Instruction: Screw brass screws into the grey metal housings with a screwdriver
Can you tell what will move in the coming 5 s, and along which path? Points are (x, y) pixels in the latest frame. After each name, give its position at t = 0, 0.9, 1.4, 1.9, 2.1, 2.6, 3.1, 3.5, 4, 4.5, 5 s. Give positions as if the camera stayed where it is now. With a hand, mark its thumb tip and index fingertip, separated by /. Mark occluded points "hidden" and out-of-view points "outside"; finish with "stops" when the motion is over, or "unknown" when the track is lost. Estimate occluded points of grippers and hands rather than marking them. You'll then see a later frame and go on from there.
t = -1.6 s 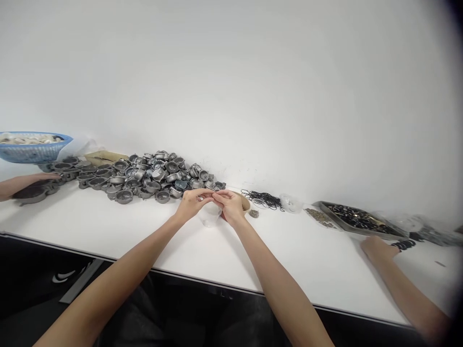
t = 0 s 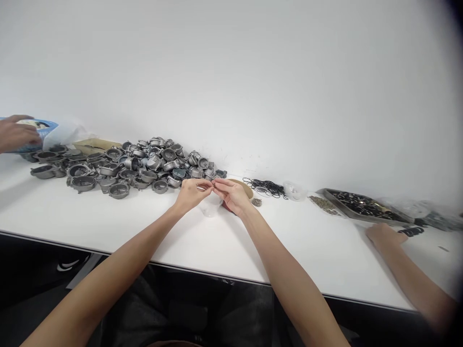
clear plastic cup: (211, 205) (211, 205) (211, 205) (211, 205) (211, 205) (211, 205) (211, 205) (211, 205) (214, 197) (203, 195) (213, 195)
small brass screws: hidden (216, 179) (224, 193) (227, 207) (224, 214) (219, 214) hidden hidden hidden hidden hidden
left hand: (213, 188)/(215, 187) (214, 178)/(208, 179) (226, 194)/(221, 196) (230, 218)/(234, 195) (228, 222)/(234, 204) (220, 222)/(226, 205) (230, 212)/(233, 211) (224, 232)/(229, 232) (221, 206)/(225, 189) (207, 199)/(207, 188) (220, 201)/(224, 185)
right hand: (216, 185)/(217, 180) (223, 178)/(220, 175) (226, 190)/(227, 188) (226, 206)/(231, 194) (224, 213)/(230, 202) (219, 219)/(223, 208) (259, 177)/(260, 177) (269, 182)/(265, 184) (228, 196)/(224, 198) (220, 208)/(215, 213) (264, 182)/(260, 186)

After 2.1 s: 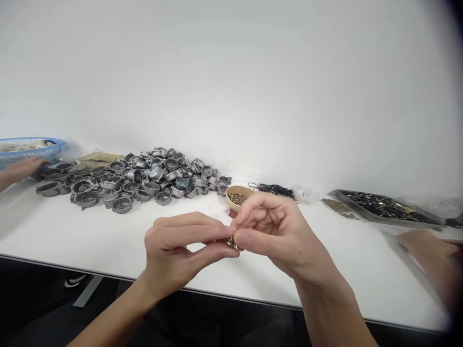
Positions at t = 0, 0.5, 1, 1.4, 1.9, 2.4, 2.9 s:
clear plastic cup: (217, 216) (217, 216) (217, 216) (217, 216) (220, 208) (208, 205) (219, 206)
left hand: (238, 247)/(244, 231) (229, 246)/(234, 230) (238, 227)/(242, 226) (233, 248)/(239, 247) (228, 217)/(231, 199) (212, 210)/(212, 198) (226, 212)/(230, 194)
right hand: (233, 240)/(240, 225) (228, 245)/(231, 230) (267, 184)/(267, 184) (277, 188)/(273, 190) (235, 205)/(230, 208) (226, 219)/(222, 224) (272, 188)/(268, 192)

